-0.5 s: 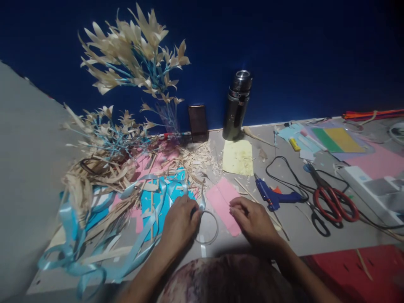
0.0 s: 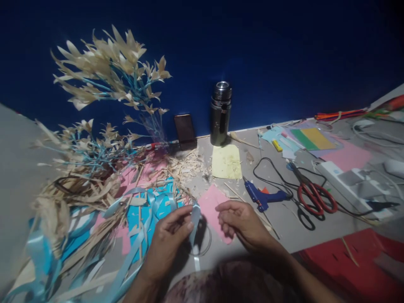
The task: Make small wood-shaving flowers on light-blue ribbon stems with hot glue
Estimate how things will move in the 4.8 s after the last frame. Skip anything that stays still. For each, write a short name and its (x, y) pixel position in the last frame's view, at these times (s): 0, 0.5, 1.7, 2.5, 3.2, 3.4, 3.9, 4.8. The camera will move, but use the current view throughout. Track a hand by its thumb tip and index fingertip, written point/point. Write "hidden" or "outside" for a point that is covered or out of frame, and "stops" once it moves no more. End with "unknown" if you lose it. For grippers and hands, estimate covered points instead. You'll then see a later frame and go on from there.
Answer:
short light-blue ribbon strip: (195, 223) (212, 223) hidden (211, 220) (216, 202) (217, 203) (210, 201) (209, 214)
small wood-shaving flower on wire stem: (210, 187) (209, 171) (219, 158) (220, 158) (227, 164) (230, 164) (224, 150) (211, 173)
left hand: (193, 221)/(191, 210) (197, 212)/(202, 205) unknown
right hand: (219, 215)/(217, 214) (212, 213)/(214, 219) (220, 202)/(223, 207) (217, 200)/(219, 202) (221, 192)/(224, 196) (224, 192)/(226, 197) (221, 191)/(223, 193) (211, 198)/(212, 199)

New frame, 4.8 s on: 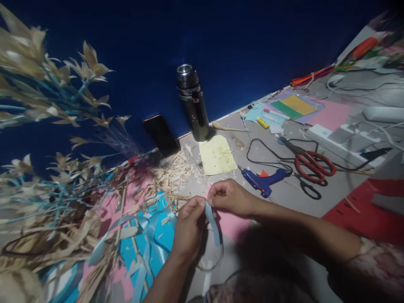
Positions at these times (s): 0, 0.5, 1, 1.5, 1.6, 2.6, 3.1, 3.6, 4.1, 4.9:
blue hot glue gun: (261, 183) (261, 183) (259, 182) (270, 170) (274, 161) (215, 145) (215, 142) (214, 147) (216, 146) (237, 152)
short light-blue ribbon strip: (212, 221) (202, 227) (205, 213) (206, 220) (205, 215) (202, 158) stops
small wood-shaving flower on wire stem: (202, 174) (213, 196) stops
left hand: (208, 200)/(207, 210) (203, 203)/(200, 208) (210, 204)/(205, 211) (215, 202)/(210, 206) (213, 196)/(209, 201) (206, 153)/(203, 150) (204, 154)/(202, 152) stops
right hand: (208, 204)/(210, 205) (243, 229)/(241, 226) (276, 181)/(260, 173) (279, 174)/(268, 164) (279, 171)/(269, 160) (216, 151)/(220, 158) (217, 147)/(223, 156) (218, 151)/(220, 158) (217, 152)/(223, 157) unknown

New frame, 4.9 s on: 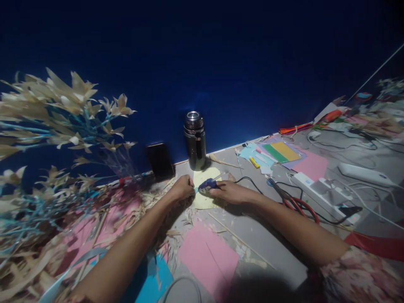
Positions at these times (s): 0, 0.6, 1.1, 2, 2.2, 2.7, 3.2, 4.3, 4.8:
blue hot glue gun: (230, 189) (244, 196) (249, 214) stops
short light-blue ribbon strip: (196, 190) (187, 205) (195, 257) (158, 279) (164, 277) (173, 268) (185, 258) (188, 262) (188, 264)
small wood-shaving flower on wire stem: (200, 234) (200, 234) (200, 234) (200, 234) (200, 234) (200, 230) (179, 225) (187, 222) (186, 227)
left hand: (197, 184)/(195, 184) (196, 201)/(192, 196) (208, 241)/(198, 246) (161, 263)/(155, 264) (162, 263)/(158, 261) (174, 251)/(168, 251) (185, 245)/(178, 246) (190, 250)/(184, 238) (190, 252)/(186, 241)

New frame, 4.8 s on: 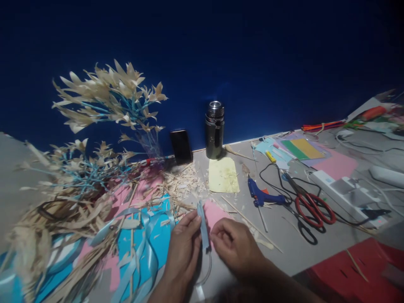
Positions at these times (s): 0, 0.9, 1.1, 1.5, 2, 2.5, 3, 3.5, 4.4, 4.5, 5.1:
short light-blue ribbon strip: (204, 226) (204, 224) (203, 224) (207, 230) (208, 234) (210, 235) (210, 236) (210, 236) (208, 236) (209, 236) (211, 220)
small wood-shaving flower on wire stem: (202, 200) (199, 200) (199, 200) (203, 202) (207, 207) (208, 206) (208, 207) (208, 206) (209, 206) (210, 205) (213, 206)
left hand: (206, 217)/(202, 210) (205, 216)/(198, 209) (205, 217)/(199, 209) (209, 220)/(205, 211) (214, 226)/(208, 215) (216, 227)/(211, 216) (216, 227)/(212, 216) (215, 227)/(210, 217) (212, 224)/(208, 218) (212, 225)/(209, 219) (213, 219)/(211, 218)
right hand: (217, 234)/(216, 241) (213, 236)/(212, 242) (214, 237)/(212, 242) (212, 216)/(210, 221) (214, 211)/(211, 215) (215, 210)/(214, 215) (216, 211)/(214, 216) (217, 209)/(213, 214) (210, 214)/(212, 215) (210, 214)/(213, 217) (212, 211)/(216, 214)

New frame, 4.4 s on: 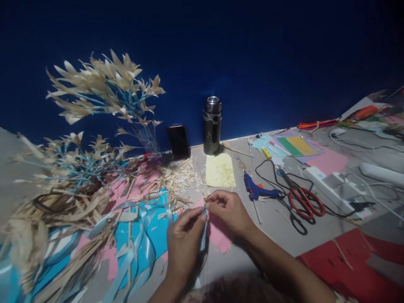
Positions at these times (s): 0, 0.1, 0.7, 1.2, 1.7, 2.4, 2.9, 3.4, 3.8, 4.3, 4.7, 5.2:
short light-blue ribbon strip: (205, 227) (205, 227) (207, 212) (202, 234) (212, 214) (200, 229) (210, 215) (210, 214) (207, 237) (210, 237) (211, 229) (205, 226)
small wood-shaving flower on wire stem: (206, 199) (207, 198) (210, 199) (215, 200) (217, 201) (215, 201) (215, 203) (214, 203) (217, 205) (221, 204) (220, 208) (217, 206)
left hand: (208, 216)/(204, 211) (208, 216)/(205, 211) (209, 211)/(208, 210) (214, 218)/(211, 217) (213, 217)/(215, 217) (210, 215)/(209, 215) (211, 214)/(211, 222) (212, 212)/(209, 221) (216, 218)/(213, 226) (217, 225)/(223, 228) (215, 222)/(214, 232) (212, 224)/(205, 231)
right hand: (206, 207)/(208, 208) (206, 206)/(209, 209) (208, 203)/(212, 206) (214, 208)/(210, 207) (214, 207)/(218, 207) (217, 215)/(212, 206) (212, 210)/(217, 211) (213, 211)/(216, 212) (215, 210)/(218, 214) (219, 210)/(218, 213) (220, 213)/(220, 217) (216, 210)/(217, 212)

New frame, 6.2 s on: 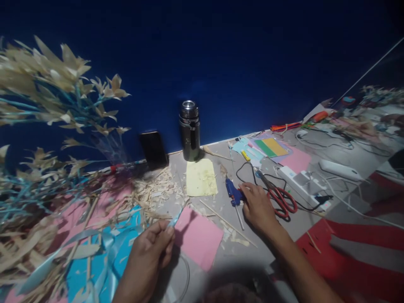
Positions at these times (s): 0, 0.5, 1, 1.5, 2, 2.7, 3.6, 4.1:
blue hot glue gun: (235, 194) (248, 184) (216, 225) (213, 227) (214, 225) (235, 203) (234, 200) (234, 200)
short light-blue ribbon strip: (174, 221) (174, 207) (182, 205) (182, 209) (183, 208) (186, 207) (206, 227) (209, 228)
small wood-shaving flower on wire stem: (184, 206) (182, 193) (189, 193) (190, 194) (191, 193) (194, 195) (218, 212) (219, 208)
left hand: (176, 226)/(169, 238) (179, 209)/(174, 224) (184, 209)/(181, 218) (181, 213)/(183, 219) (182, 213)/(183, 221) (187, 212)/(182, 221) (206, 233)/(200, 241) (204, 236)/(207, 241)
right hand: (248, 202)/(239, 187) (250, 194)/(245, 181) (222, 235)/(214, 232) (218, 235)/(210, 233) (220, 234)/(215, 235) (240, 211)/(234, 204) (216, 221)/(214, 215) (215, 213)/(218, 210)

